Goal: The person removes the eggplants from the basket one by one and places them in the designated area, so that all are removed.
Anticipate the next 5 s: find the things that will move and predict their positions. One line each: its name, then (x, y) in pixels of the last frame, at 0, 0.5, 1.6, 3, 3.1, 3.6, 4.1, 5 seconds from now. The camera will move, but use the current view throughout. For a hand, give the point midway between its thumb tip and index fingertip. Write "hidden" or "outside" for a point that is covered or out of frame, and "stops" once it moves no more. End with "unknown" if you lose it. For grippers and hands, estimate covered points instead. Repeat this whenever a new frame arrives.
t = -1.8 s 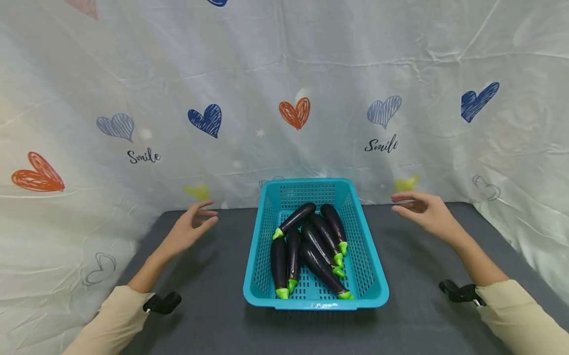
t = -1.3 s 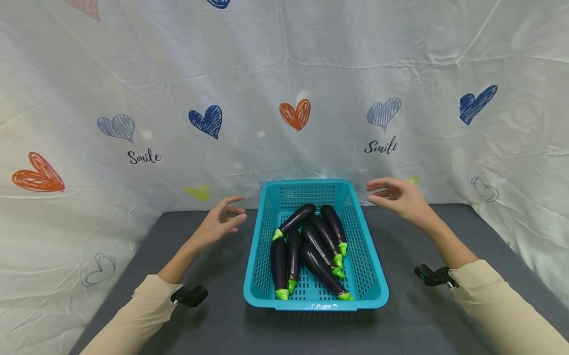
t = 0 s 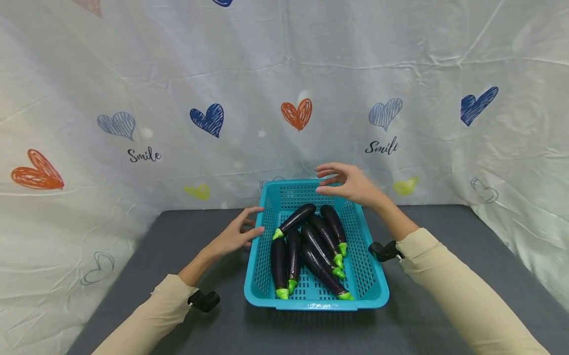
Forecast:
right hand: (316, 181) (299, 185) (294, 199) (292, 204) (293, 205) (294, 206) (299, 204) (299, 199)

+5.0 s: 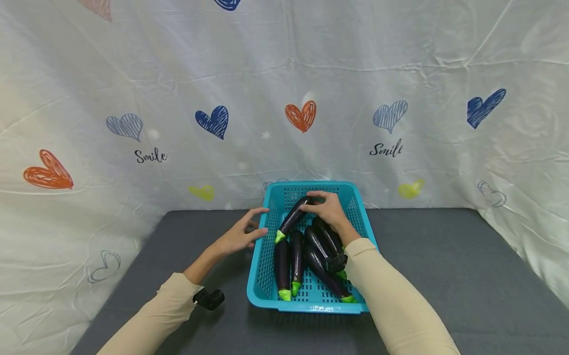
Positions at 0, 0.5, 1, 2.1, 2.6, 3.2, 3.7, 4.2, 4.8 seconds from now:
dark purple eggplant: (294, 217) (292, 215) (291, 213) (292, 199) (301, 187) (318, 184) (336, 187) (353, 190) (372, 192)
right hand: (303, 200) (301, 198) (299, 195) (296, 180) (304, 167) (321, 163) (339, 165) (358, 166) (379, 169)

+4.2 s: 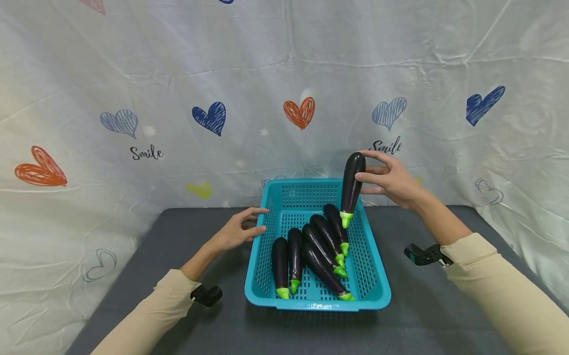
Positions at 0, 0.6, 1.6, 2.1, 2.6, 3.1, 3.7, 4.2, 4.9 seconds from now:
dark purple eggplant: (352, 187) (371, 190) (397, 203) (397, 211) (395, 220) (388, 225) (384, 228) (385, 228) (379, 227)
right hand: (357, 164) (377, 166) (401, 180) (401, 187) (395, 200) (387, 207) (382, 211) stops

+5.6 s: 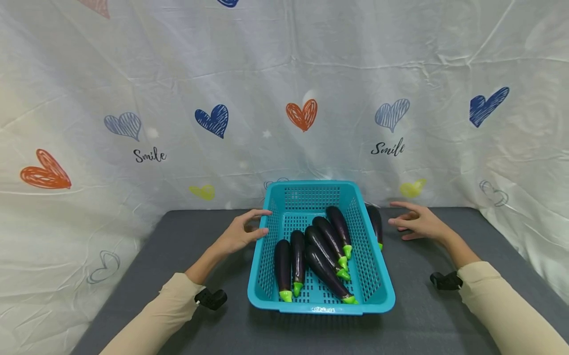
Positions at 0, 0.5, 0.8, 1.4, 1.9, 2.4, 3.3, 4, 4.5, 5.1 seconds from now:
turquoise plastic basket: (318, 248) (315, 247) (299, 247) stops
left hand: (267, 222) (264, 221) (251, 220) stops
right hand: (390, 212) (395, 210) (394, 208) (367, 186) (339, 176) (316, 175) (285, 193) (290, 196) (296, 195) (299, 197)

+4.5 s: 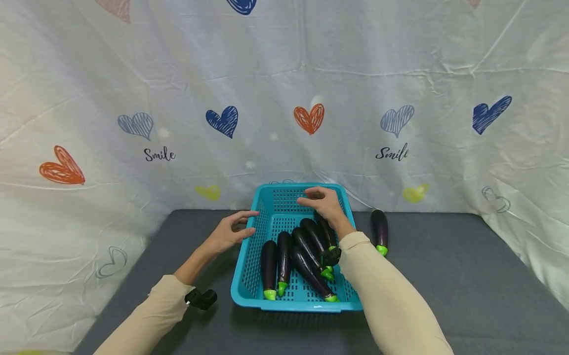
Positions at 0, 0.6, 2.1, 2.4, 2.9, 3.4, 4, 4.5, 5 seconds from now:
dark purple eggplant: (325, 231) (325, 231) (322, 225) (321, 223) (320, 221) (316, 217) (300, 212) (298, 211) (303, 200)
right hand: (301, 197) (303, 199) (309, 209) (308, 207) (305, 200) (301, 194) (293, 192) (293, 190) (296, 180)

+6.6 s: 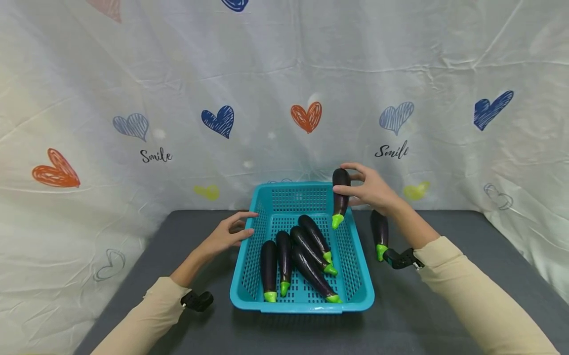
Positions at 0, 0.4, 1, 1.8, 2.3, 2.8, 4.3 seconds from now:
dark purple eggplant: (340, 196) (350, 199) (372, 201) (396, 213) (403, 221) (402, 226) (396, 230)
right hand: (338, 177) (348, 182) (372, 185) (395, 196) (400, 206) (399, 212) (395, 215)

